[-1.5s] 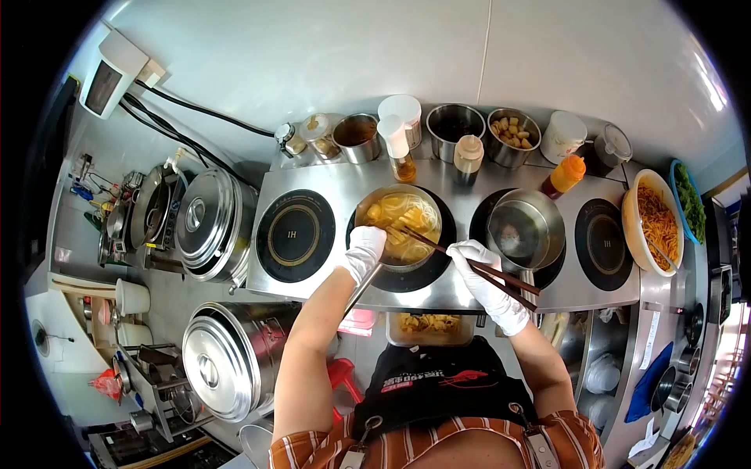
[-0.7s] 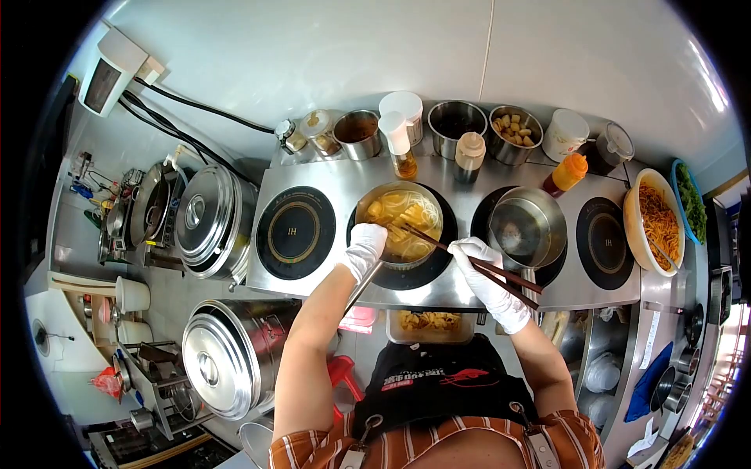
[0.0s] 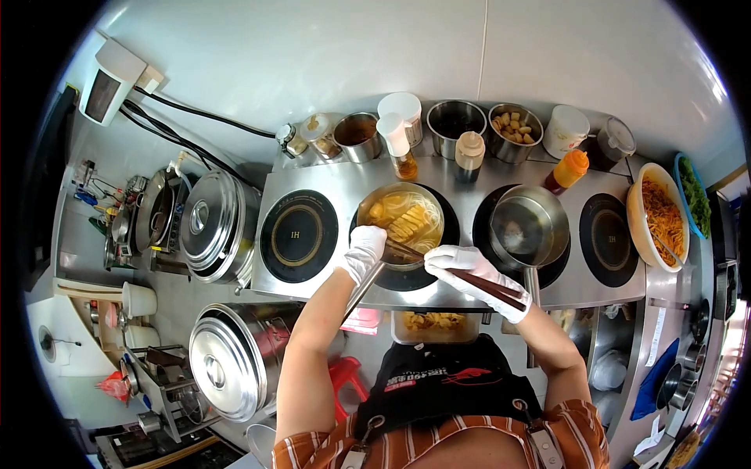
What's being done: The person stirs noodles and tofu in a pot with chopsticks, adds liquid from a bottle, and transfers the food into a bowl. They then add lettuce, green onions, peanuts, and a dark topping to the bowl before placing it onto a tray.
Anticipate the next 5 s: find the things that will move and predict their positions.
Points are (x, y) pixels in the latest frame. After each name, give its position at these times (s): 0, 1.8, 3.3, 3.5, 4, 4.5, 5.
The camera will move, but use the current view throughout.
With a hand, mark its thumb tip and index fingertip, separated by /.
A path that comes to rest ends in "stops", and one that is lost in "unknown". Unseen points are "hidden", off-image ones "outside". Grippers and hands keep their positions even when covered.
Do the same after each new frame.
long dark wooden chopsticks: (455, 272) (439, 264) outside outside (506, 450) (556, 418) (490, 319)
thin bamboo skewer: (386, 233) outside hidden hidden hidden hidden hidden
left hand: (379, 239)/(378, 241) outside outside outside (410, 436)/(416, 436) (382, 368)/(377, 358) (333, 332)/(303, 312)
right hand: (433, 273)/(431, 267) (496, 291)/(484, 276) outside outside (536, 458)/(529, 457) (588, 431)/(581, 423) (482, 312)/(476, 303)

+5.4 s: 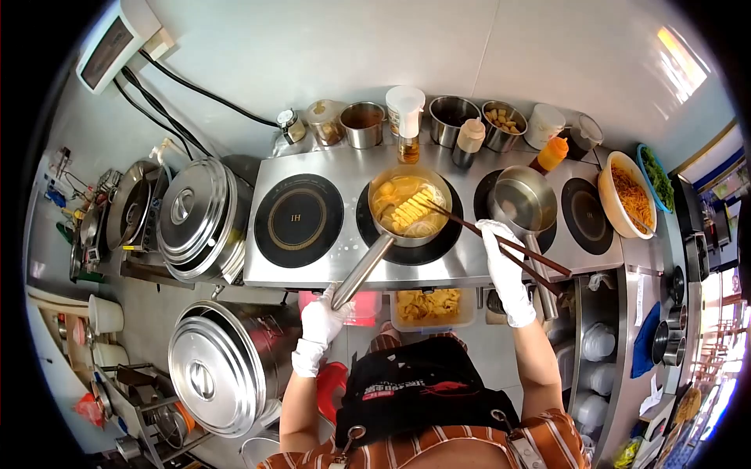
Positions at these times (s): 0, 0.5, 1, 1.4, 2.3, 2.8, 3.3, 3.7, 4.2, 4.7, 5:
long dark wooden chopsticks: (495, 240) (473, 227) (474, 227) (481, 227) (479, 239) (461, 251) stops
right hand: (484, 232)/(481, 230) (459, 222)/(455, 218) (466, 227)/(462, 221) (475, 228)/(472, 223) (469, 236)/(467, 230) (453, 247)/(451, 241) stops

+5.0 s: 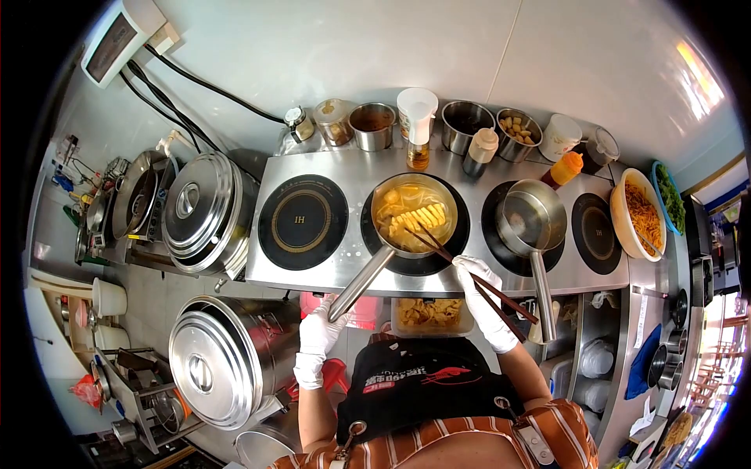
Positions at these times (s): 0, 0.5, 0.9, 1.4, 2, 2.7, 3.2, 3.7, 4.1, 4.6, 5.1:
long dark wooden chopsticks: (468, 273) (468, 274) (470, 272) (488, 261) (482, 239) (456, 233) (470, 238) (469, 273) (495, 242) (503, 227) (504, 258)
ridged yellow tofu piece: (418, 218) (418, 219) (418, 220) (412, 226) (412, 228) (413, 228) (412, 226) (412, 223) (414, 217) (412, 201) (418, 210)
right hand: (459, 270)/(457, 263) (458, 270)/(458, 263) (461, 270)/(460, 264) (477, 251)/(475, 246) (475, 230)/(470, 228) (444, 226)/(440, 222) (460, 234)/(456, 227) (457, 271)/(455, 263) (501, 236)/(493, 235) (525, 221)/(517, 220) (512, 251)/(503, 250)

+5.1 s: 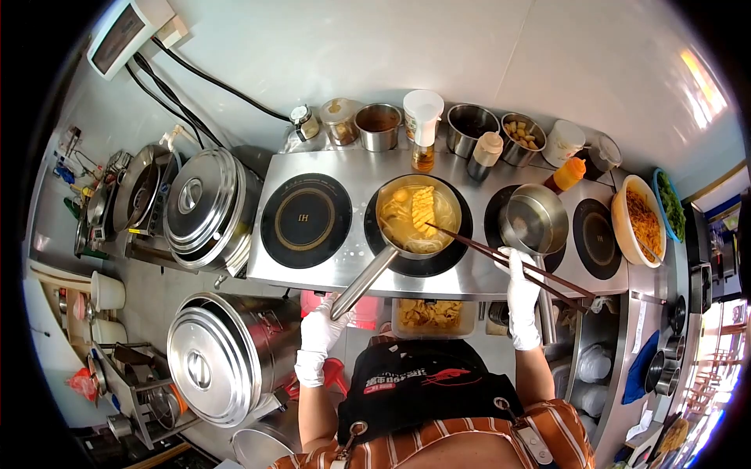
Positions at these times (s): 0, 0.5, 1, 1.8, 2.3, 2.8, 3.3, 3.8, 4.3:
long dark wooden chopsticks: (507, 260) (509, 261) (498, 259) (503, 259) (489, 253) (490, 254) (491, 256) (494, 249) (487, 253)
right hand: (515, 254)/(507, 252) (507, 257)/(502, 255) (496, 255)/(491, 255) (500, 255)/(495, 255) (483, 248)/(480, 245) stops

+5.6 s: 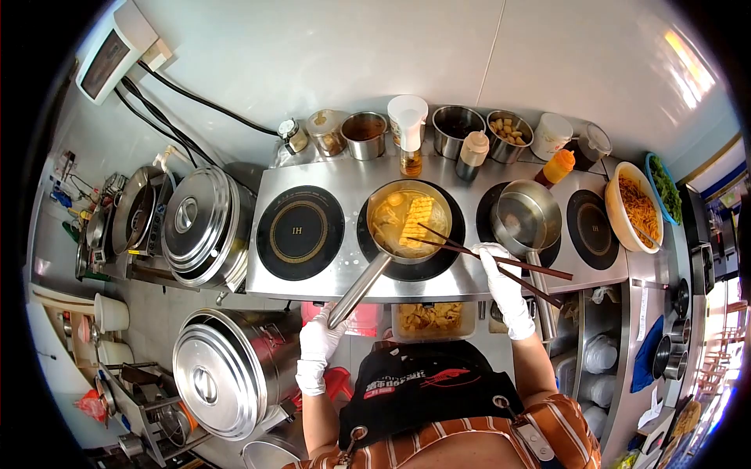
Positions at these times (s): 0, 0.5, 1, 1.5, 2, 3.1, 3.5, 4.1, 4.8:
long dark wooden chopsticks: (488, 259) (490, 242) (456, 232) (479, 256) (471, 273) (459, 280) (462, 281) (470, 288) (464, 286)
ridged yellow tofu piece: (417, 222) (416, 224) (412, 231) (410, 241) (408, 240) (415, 238) (416, 238) (413, 239) (408, 237)
right hand: (481, 254)/(477, 252) (467, 237)/(464, 240) (443, 230)/(440, 226) (468, 251)/(463, 249) (451, 266)/(446, 262) (447, 275)/(445, 270) (449, 276)/(446, 271) (460, 281)/(457, 275) (453, 278)/(453, 272)

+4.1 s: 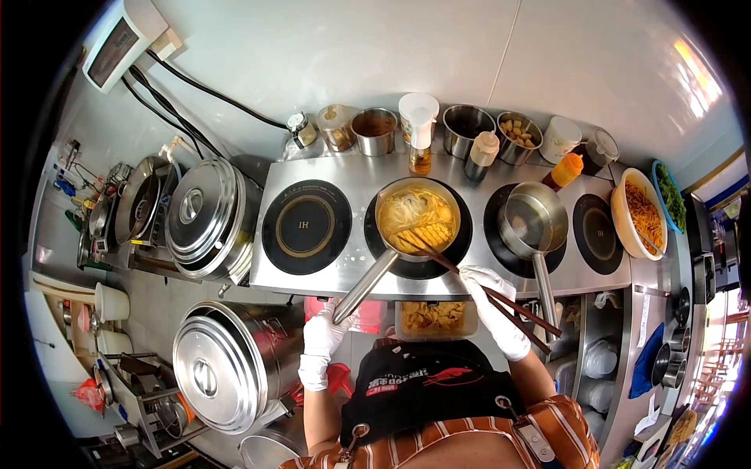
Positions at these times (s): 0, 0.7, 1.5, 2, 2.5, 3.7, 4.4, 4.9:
long dark wooden chopsticks: (479, 287) (472, 286) (499, 240) (482, 222) (471, 272) (464, 290) (465, 290) (480, 284)
ridged yellow tofu piece: (424, 237) (418, 235) (408, 239) (410, 236) (411, 234) (419, 238) (423, 236) (416, 238)
right hand: (469, 281)/(466, 274) (462, 278)/(461, 271) (487, 230)/(486, 233) (469, 211)/(466, 207) (462, 273)/(458, 261) (451, 280)/(448, 272) (451, 281)/(450, 274) (469, 274)/(469, 267)

